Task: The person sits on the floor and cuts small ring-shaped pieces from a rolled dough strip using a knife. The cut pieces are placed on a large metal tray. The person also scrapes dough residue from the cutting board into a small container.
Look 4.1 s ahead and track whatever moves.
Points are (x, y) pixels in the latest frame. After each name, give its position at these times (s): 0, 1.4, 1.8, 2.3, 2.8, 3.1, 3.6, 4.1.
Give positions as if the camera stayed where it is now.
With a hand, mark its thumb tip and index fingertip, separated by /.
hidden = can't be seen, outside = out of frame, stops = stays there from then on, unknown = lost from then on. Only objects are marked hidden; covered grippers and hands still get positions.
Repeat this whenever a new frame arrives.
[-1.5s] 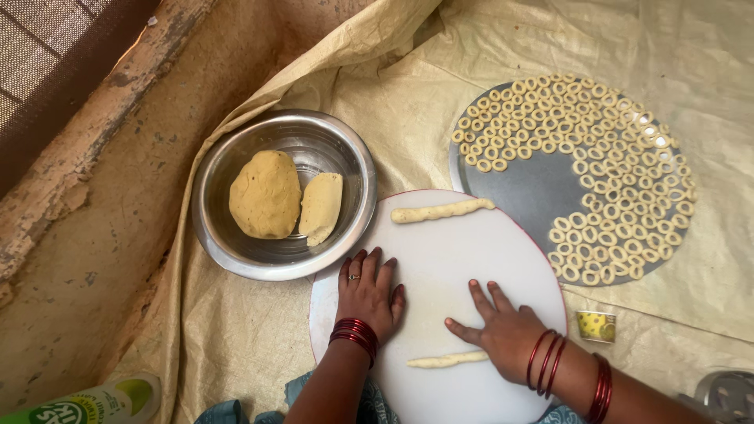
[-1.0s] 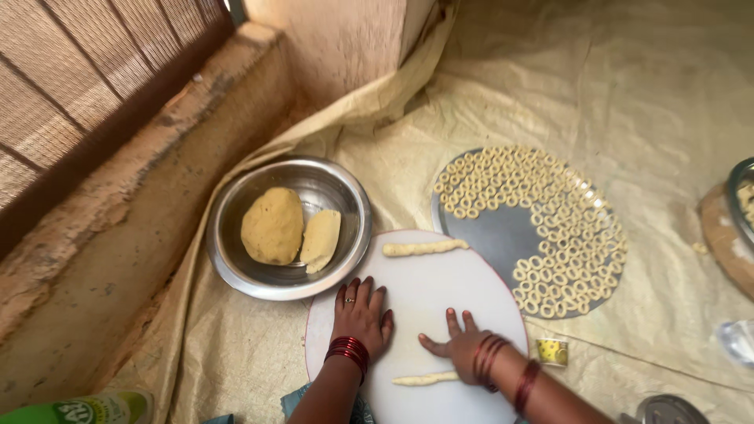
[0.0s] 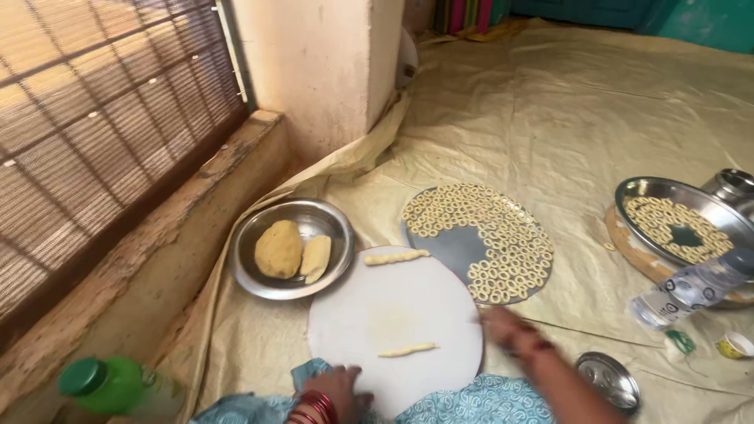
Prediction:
thin rolled dough strip: (406, 350) (393, 318) (333, 316) (323, 294) (319, 290) (317, 291) (312, 290) (309, 287)
steel spoon: hidden (435, 336) (435, 343) (438, 311) (424, 320) (423, 309) (420, 301) (412, 302)
left hand: (370, 397)/(355, 372) (392, 320)/(392, 319) (327, 289)/(333, 289) (318, 270)/(325, 271) (311, 266)/(321, 262) (310, 269)/(319, 264) (306, 268)/(314, 262) (301, 268)/(308, 261)
right hand: (491, 328)/(471, 314) (451, 318)/(463, 293) (441, 349)/(425, 327) (438, 313)/(439, 308) (432, 321)/(430, 316) (431, 316)/(430, 310) (428, 303)/(428, 299) (424, 306)/(419, 300)

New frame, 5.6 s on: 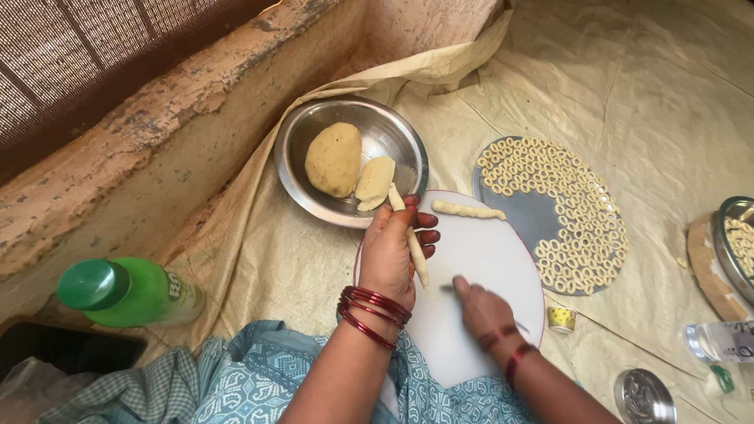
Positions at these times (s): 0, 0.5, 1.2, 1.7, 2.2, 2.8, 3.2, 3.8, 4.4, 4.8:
steel spoon: (457, 291) (459, 282) (466, 259) (455, 298) (450, 279) (448, 287) (446, 281) (450, 270) (459, 333) (442, 282)
right hand: (469, 298)/(459, 287) (472, 286)/(462, 276) (473, 265)/(468, 255) (469, 305)/(457, 292) (462, 284)/(450, 273) (455, 289)/(446, 280) (457, 286)/(444, 277) (456, 270)/(450, 262) (473, 336)/(458, 321) (443, 279)/(433, 268)

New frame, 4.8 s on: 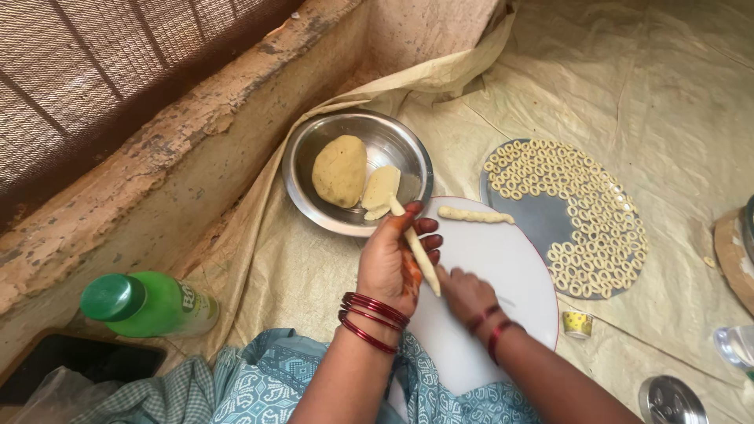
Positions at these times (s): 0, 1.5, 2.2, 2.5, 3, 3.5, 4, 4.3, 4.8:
thin rolled dough strip: (415, 244) (409, 238) (394, 239) (400, 238) (394, 236) (393, 240) (396, 239) (400, 241) (402, 238)
steel spoon: (449, 286) (448, 331) (453, 330) (454, 334) (426, 291) (485, 336) (487, 270) (493, 327) (492, 273)
left hand: (405, 212)/(418, 207) (396, 207)/(411, 200) (383, 208)/(396, 200) (388, 209)/(399, 203) (382, 206)/(394, 200) (384, 211)/(395, 203) (384, 210)/(396, 203) (389, 211)/(401, 205) (390, 209)/(403, 203)
right hand: (449, 283)/(439, 273) (462, 333)/(447, 319) (469, 336)/(452, 322) (469, 339)/(453, 325) (432, 288)/(420, 275) (504, 342)/(485, 325) (499, 281)/(489, 268) (511, 334)/(495, 320) (506, 283)/(498, 274)

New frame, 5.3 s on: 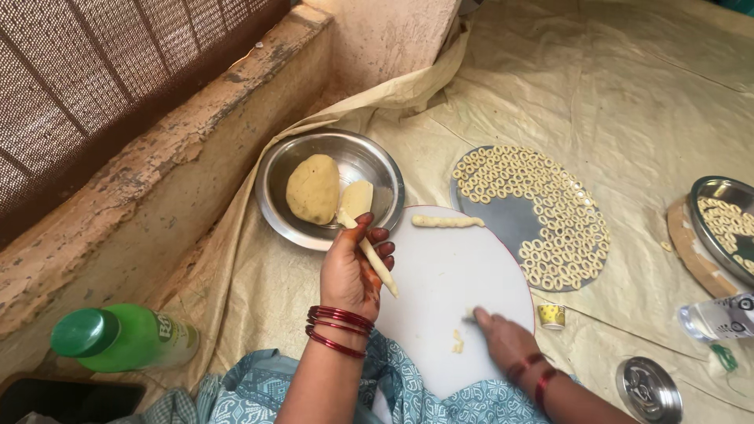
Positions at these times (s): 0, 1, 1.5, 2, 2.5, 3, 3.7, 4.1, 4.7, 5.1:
thin rolled dough strip: (370, 251) (375, 256) (374, 254) (365, 248) (366, 249) (368, 250) (366, 251) (367, 251) (403, 263) (421, 368)
steel spoon: (476, 320) (484, 295) (462, 347) (449, 353) (445, 331) (456, 311) (440, 299) (438, 292) (417, 325) (441, 317)
left hand: (358, 224)/(369, 217) (364, 225)/(374, 220) (365, 223)/(374, 219) (354, 223)/(366, 214) (356, 222)/(367, 216) (357, 221)/(368, 217) (356, 224)/(366, 218) (355, 221)/(367, 217) (412, 279)/(398, 276) (399, 393)/(385, 373)
right hand: (494, 327)/(479, 315) (498, 301)/(488, 291) (477, 351)/(463, 338) (471, 358)/(456, 341) (457, 335)/(437, 325) (461, 323)/(447, 316) (447, 319)/(442, 311) (445, 308)/(440, 300) (429, 329)/(419, 317) (447, 311)/(446, 324)

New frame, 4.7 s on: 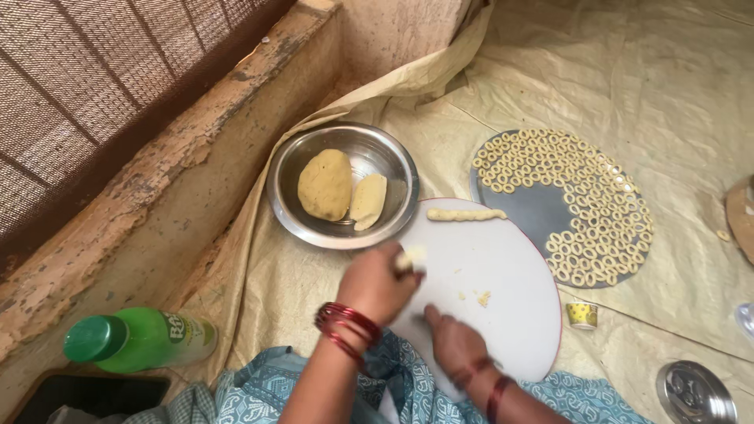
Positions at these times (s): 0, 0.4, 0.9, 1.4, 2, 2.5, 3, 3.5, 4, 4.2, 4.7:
thin rolled dough strip: (408, 259) (429, 366) (152, 305) (260, 348) (352, 385) (337, 383) (333, 397) (355, 340) (307, 294) (298, 292) (307, 292)
steel spoon: (429, 319) (454, 312) (493, 303) (491, 307) (483, 363) (450, 355) (459, 333) (443, 373) (402, 326) (388, 296) (405, 338)
left hand: (417, 276)/(403, 273) (405, 391)/(392, 370) (186, 280)/(185, 281) (321, 304)/(312, 302) (382, 388)/(371, 371) (357, 389)/(356, 374) (357, 406)/(349, 389) (370, 361)/(351, 350) (307, 265)/(313, 269) (297, 263)/(302, 264) (297, 261)/(301, 258)
right hand: (442, 324)/(432, 311) (460, 306)/(459, 318) (499, 304)/(495, 298) (493, 327)/(493, 306) (490, 361)/(488, 354) (472, 363)/(453, 348) (475, 355)/(462, 335) (454, 381)/(434, 359) (426, 339)/(395, 318) (412, 304)/(385, 289) (429, 345)/(398, 328)

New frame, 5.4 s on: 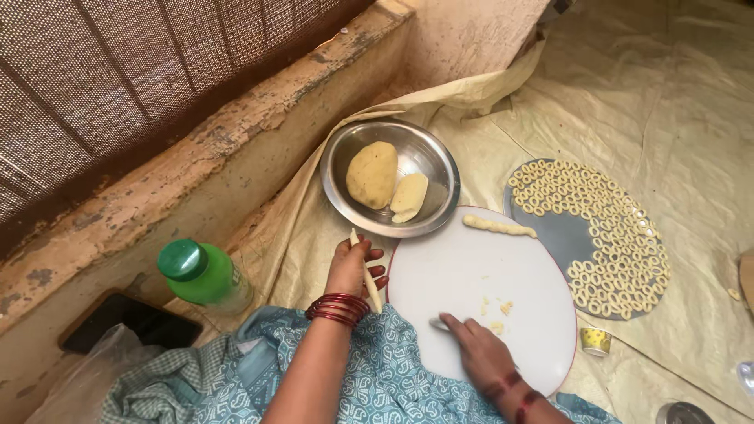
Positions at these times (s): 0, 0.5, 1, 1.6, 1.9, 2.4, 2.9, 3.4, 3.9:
steel spoon: (444, 325) (444, 283) (435, 334) (436, 324) (433, 316) (441, 315) (444, 272) (440, 281) (430, 291)
right hand: (469, 339)/(444, 316) (463, 294)/(443, 274) (459, 349)/(432, 323) (458, 338)/(433, 314) (457, 331)/(431, 306) (459, 329)/(437, 307) (459, 286)/(448, 268) (455, 295)/(444, 277) (441, 305)/(434, 289)

